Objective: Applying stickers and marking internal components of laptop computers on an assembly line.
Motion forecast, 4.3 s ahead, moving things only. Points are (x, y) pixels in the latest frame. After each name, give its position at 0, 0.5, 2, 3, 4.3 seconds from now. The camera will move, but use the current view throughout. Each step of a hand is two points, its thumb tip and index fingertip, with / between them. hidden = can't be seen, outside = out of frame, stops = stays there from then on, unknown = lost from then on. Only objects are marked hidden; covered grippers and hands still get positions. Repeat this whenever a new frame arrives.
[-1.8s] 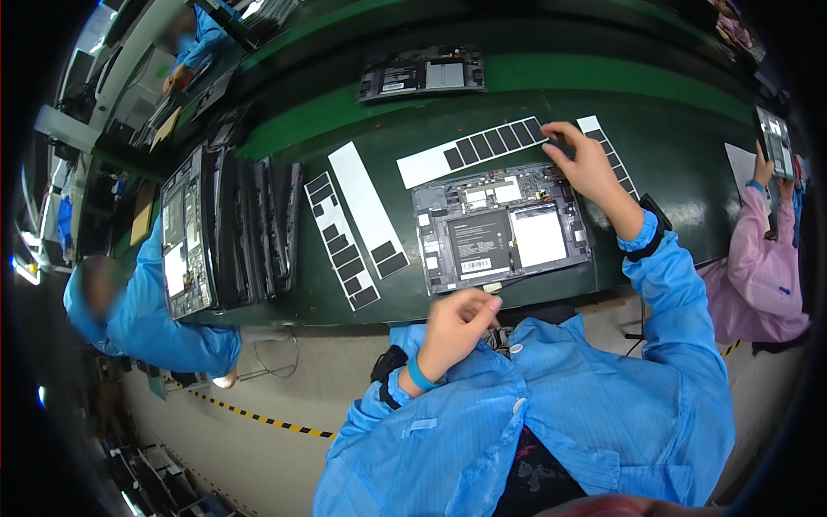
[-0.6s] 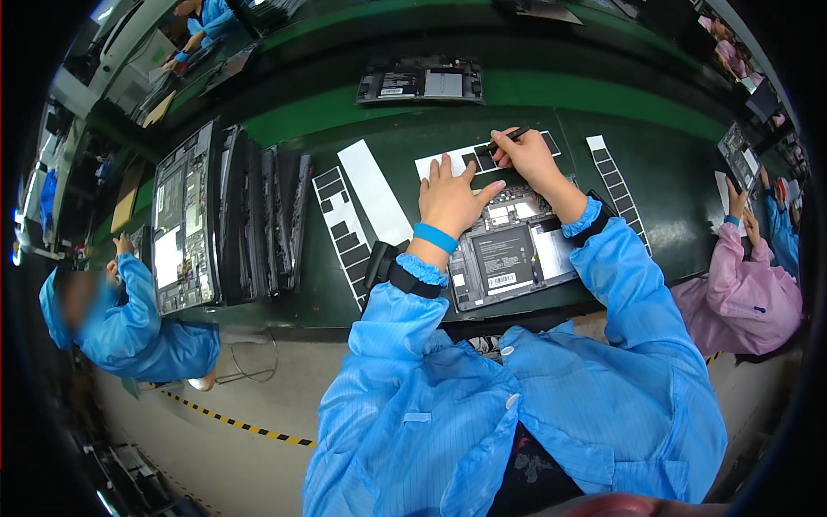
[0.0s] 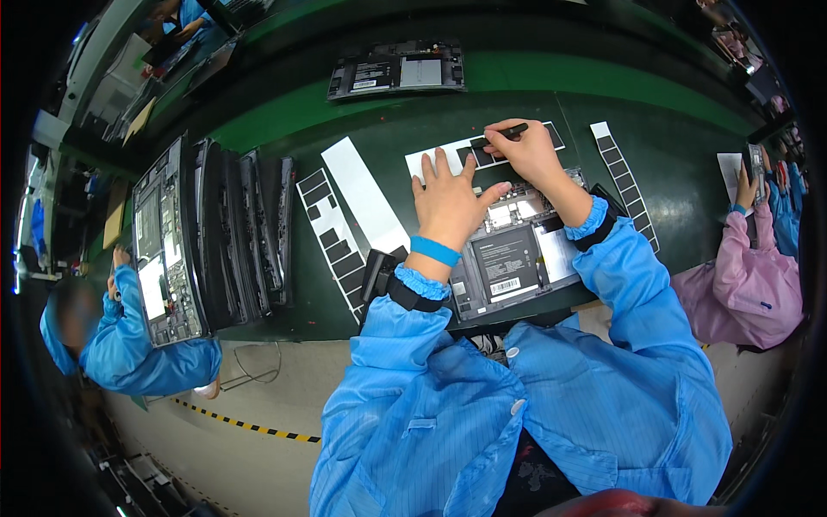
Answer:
black tweezers: (500, 136) (570, 149) (558, 176) (577, 156) (533, 187)
left hand: (504, 188)/(469, 158) (485, 173)/(463, 161) (509, 197)/(495, 204) (497, 254)/(479, 260) (425, 265)/(400, 240)
right hand: (488, 131)/(488, 131) (561, 141)/(555, 144) (545, 176)/(545, 177) (574, 147)/(566, 148) (527, 183)/(521, 179)

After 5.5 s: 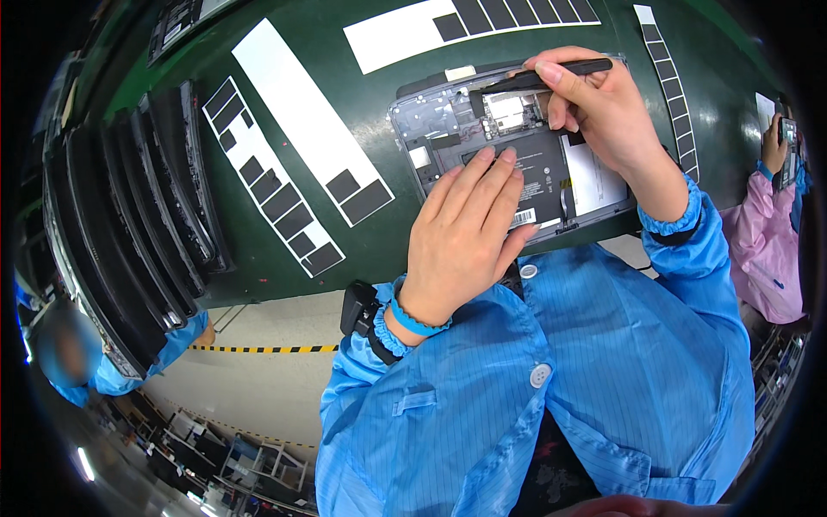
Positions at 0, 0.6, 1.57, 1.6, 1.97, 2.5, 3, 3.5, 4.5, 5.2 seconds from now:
black tweezers: (543, 76) (546, 75) (549, 69) (534, 73) (384, 131) (398, 133) (641, 73) (625, 82) (618, 71) hidden
small black sticker: (349, 182) (349, 182) (349, 182) (349, 182) (349, 182) (339, 189) (477, 136) (582, 110) hidden hidden
left hand: (523, 227)/(519, 175) (517, 218)/(519, 175) (498, 180)/(471, 136) (480, 179)/(452, 143) (373, 190)/(339, 168) (373, 186)/(341, 165) (588, 188)/(585, 134) (606, 187)/(604, 165) (598, 179)/(604, 135) (453, 244)/(423, 193)
right hand: (547, 69)/(526, 66) (542, 69)/(523, 65) (536, 61)/(519, 58) (530, 65)/(515, 62) (362, 143)/(374, 128) (373, 143)/(369, 125) (635, 62)/(622, 56) (625, 74)/(615, 73) (619, 60)/(609, 62) (678, 133)/(669, 104)

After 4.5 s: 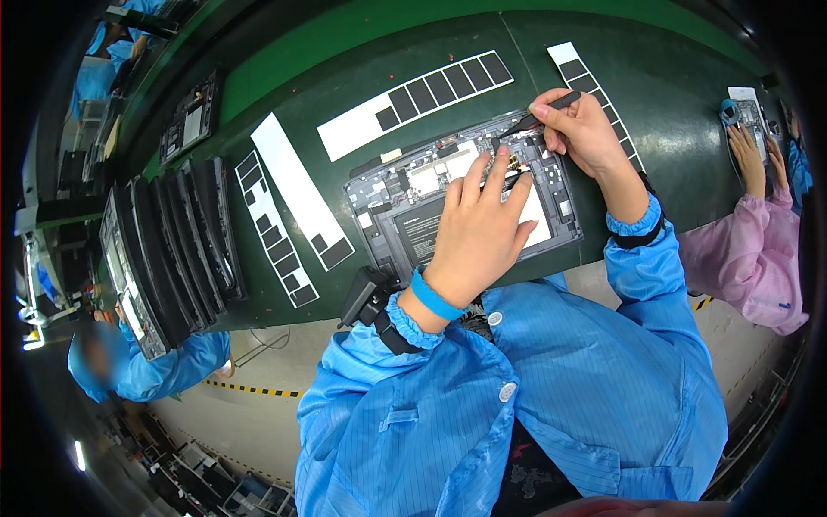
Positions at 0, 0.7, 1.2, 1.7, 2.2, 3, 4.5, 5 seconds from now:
open laptop chassis: (463, 204) (463, 204) (466, 149) outside (281, 49) stops
open laptop chassis: (127, 275) (127, 275) (127, 275) (127, 275) (137, 265) (419, 253) (445, 212) (445, 212)
black tweezers: (538, 116) hidden hidden hidden hidden hidden (428, 77) (449, 60)
left hand: (527, 220)/(525, 179) (390, 280)/(365, 243) (378, 294)/(356, 246) (237, 363)/(215, 359) (146, 313)/(146, 310) (281, 291)/(287, 252) (431, 149)/(399, 114) (424, 144)/(396, 116)
right hand: (534, 106)/(531, 111) (602, 157)/(596, 131) (592, 114)/(593, 85) outside (153, 280)/(150, 236) (514, 196)/(498, 137) (413, 74)/(421, 76) (435, 52)/(437, 54)

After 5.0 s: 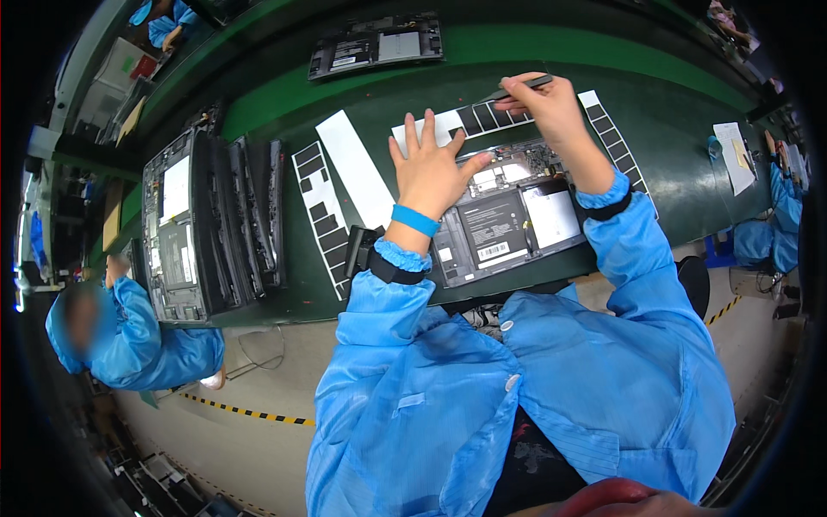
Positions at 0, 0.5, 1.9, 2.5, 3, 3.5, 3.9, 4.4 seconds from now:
black tweezers: (514, 90) (549, 142) (557, 127) (409, 197) (413, 200) (449, 189) (522, 151) (509, 160)
small black sticker: hidden hidden hidden hidden hidden (391, 227) (476, 172) (466, 176)
left hand: (484, 157)/(456, 132) (496, 165)/(484, 171) (498, 167)/(475, 189) (396, 232)/(373, 216) (401, 231)/(380, 216) (394, 237)/(375, 219) (457, 234)/(454, 216) (481, 240)/(482, 214)
right hand: (507, 82)/(503, 85) (541, 135)/(538, 136) (558, 121)/(550, 115) (400, 200)/(404, 191) (400, 204)/(406, 192) (435, 188)/(433, 181) (521, 141)/(512, 140) (507, 156)/(500, 152)

